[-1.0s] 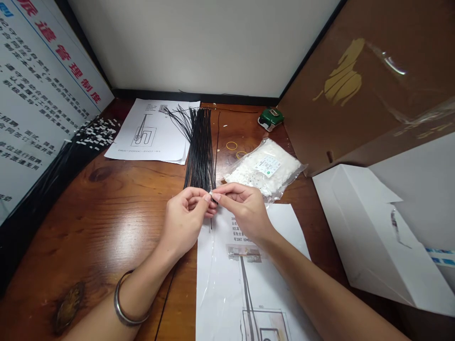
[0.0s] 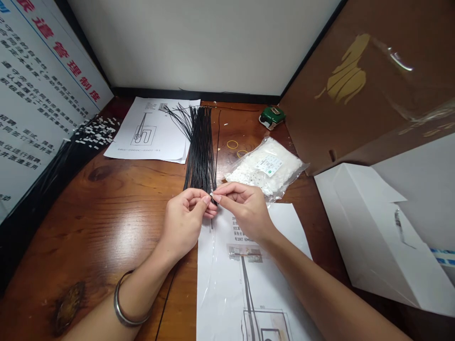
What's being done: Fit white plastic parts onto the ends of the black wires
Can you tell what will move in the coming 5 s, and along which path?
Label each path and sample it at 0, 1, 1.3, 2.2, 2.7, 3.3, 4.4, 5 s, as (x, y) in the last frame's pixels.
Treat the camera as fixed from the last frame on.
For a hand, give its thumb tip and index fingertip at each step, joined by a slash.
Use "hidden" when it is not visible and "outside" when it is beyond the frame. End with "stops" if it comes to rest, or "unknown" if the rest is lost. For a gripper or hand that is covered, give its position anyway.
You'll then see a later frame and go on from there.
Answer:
black wire: (171, 279) (189, 272) (189, 272) (178, 280) (177, 279) (174, 278) (171, 276) (176, 277)
left hand: (214, 195)/(212, 201) (215, 200)/(217, 206) (215, 200)/(218, 210) (216, 198)/(215, 202) (215, 197)/(214, 201) (214, 193)/(214, 193) (216, 200)/(220, 196) (209, 195)/(211, 189)
right hand: (214, 197)/(215, 198) (215, 198)/(217, 199) (216, 198)/(218, 199) (217, 196)/(215, 194) (216, 197)/(214, 196) (217, 192)/(211, 193) (220, 195)/(210, 200) (226, 188)/(221, 184)

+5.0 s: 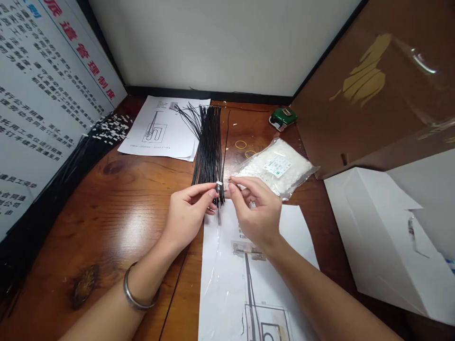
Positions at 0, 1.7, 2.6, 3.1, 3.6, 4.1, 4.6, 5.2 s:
black wire: (183, 263) (61, 220) stops
black wire: hidden hidden (225, 245) (202, 258) (206, 249) (205, 249) (199, 256) (195, 259)
left hand: (215, 190)/(218, 185) (203, 234)/(208, 238) (224, 219)/(217, 242) (224, 217)/(218, 240) (227, 222)/(224, 244) (228, 218)/(225, 219) (224, 211)/(225, 210) (220, 203)/(221, 206)
right hand: (233, 185)/(228, 181) (226, 205)/(233, 165) (223, 201)/(212, 193) (219, 199)/(209, 188) (231, 190)/(218, 179) (268, 176)/(260, 178) (267, 184)/(258, 181) (269, 177)/(262, 179)

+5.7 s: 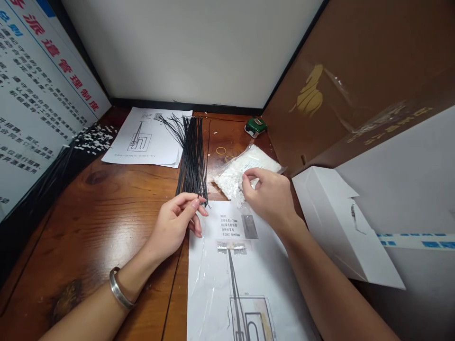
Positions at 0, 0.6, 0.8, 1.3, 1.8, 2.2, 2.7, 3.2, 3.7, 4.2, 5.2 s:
black wire: (179, 260) (175, 259) (174, 259) (173, 261) (171, 262) (171, 264) (179, 261) (178, 261) (172, 264) (185, 260) (165, 266)
small white plastic part: (244, 174) (203, 196) (201, 199) (201, 199) (206, 201) (207, 201) (215, 186) (212, 186) (219, 182) (215, 186) (206, 201)
left hand: (203, 198)/(203, 202) (202, 198)/(199, 200) (203, 198)/(200, 199) (204, 198)/(198, 201) (203, 200)/(201, 210) (207, 205)/(205, 213) (207, 199)/(205, 202) (207, 197)/(206, 200) (206, 199)/(205, 206) (207, 201)/(204, 207) (206, 203)/(203, 210)
right hand: (247, 177)/(243, 182) (205, 198)/(205, 203) (203, 201)/(203, 207) (201, 203)/(203, 215) (210, 199)/(216, 215) (209, 201)/(217, 215) (218, 187)/(212, 199) (214, 189)/(203, 197) (221, 184)/(209, 187) (216, 186)/(204, 191) (210, 201)/(211, 215)

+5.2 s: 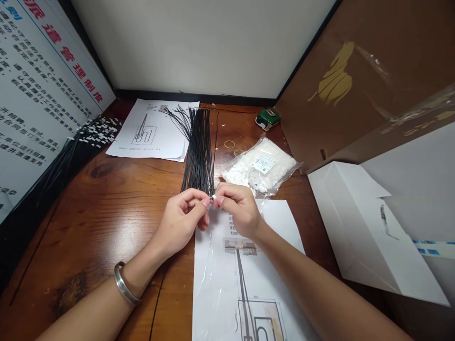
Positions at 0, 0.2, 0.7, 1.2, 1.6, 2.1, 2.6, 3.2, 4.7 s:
black wire: (169, 265) (174, 264) (167, 267) (163, 269) (161, 271) (161, 272) (161, 273) (158, 275) (162, 271)
left hand: (213, 199)/(210, 207) (212, 193)/(208, 200) (212, 195)/(207, 198) (212, 197)/(210, 204) (214, 201)/(213, 209) (215, 203)/(213, 212) (216, 205)/(213, 213) (214, 206)/(212, 214) (217, 203)/(211, 208)
right hand: (218, 197)/(218, 212) (215, 198)/(217, 212) (210, 197)/(214, 216) (217, 193)/(224, 212) (215, 197)/(227, 214) (215, 200)/(229, 214) (216, 201)/(230, 216) (215, 205)/(223, 224) (214, 202)/(221, 220)

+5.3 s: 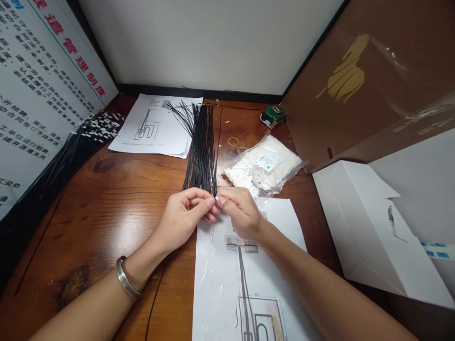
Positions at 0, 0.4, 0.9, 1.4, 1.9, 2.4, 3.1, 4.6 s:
small white plastic part: (216, 198) (215, 199) (214, 197) (214, 198) (217, 197) (221, 207) (221, 205) (240, 173)
left hand: (219, 200)/(215, 205) (218, 201)/(215, 205) (217, 197)/(214, 204) (216, 199)/(213, 205) (218, 200)/(214, 205) (221, 212)/(222, 217) (221, 211)/(222, 214) (216, 206)/(216, 207)
right hand: (219, 197)/(225, 215) (217, 199)/(228, 216) (217, 197)/(224, 214) (217, 198)/(224, 215) (219, 197)/(226, 215) (223, 208)/(231, 226) (223, 206)/(233, 223) (242, 174)/(247, 193)

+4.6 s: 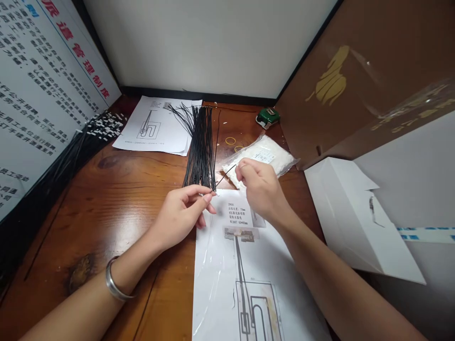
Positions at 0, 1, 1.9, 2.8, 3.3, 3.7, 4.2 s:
black wire: hidden hidden hidden hidden (203, 154) (202, 158) (203, 169)
left hand: (215, 196)/(215, 197) (171, 181)/(173, 175) (206, 199)/(200, 196) (201, 189)/(199, 194) (200, 189)/(199, 195) (206, 193)/(203, 208) (208, 198)/(203, 216)
right hand: (238, 167)/(243, 184) (235, 193)/(231, 201) (224, 180)/(220, 184) (215, 176)/(215, 177) (209, 185)/(200, 182) (210, 187)/(199, 189) (210, 184)/(202, 184)

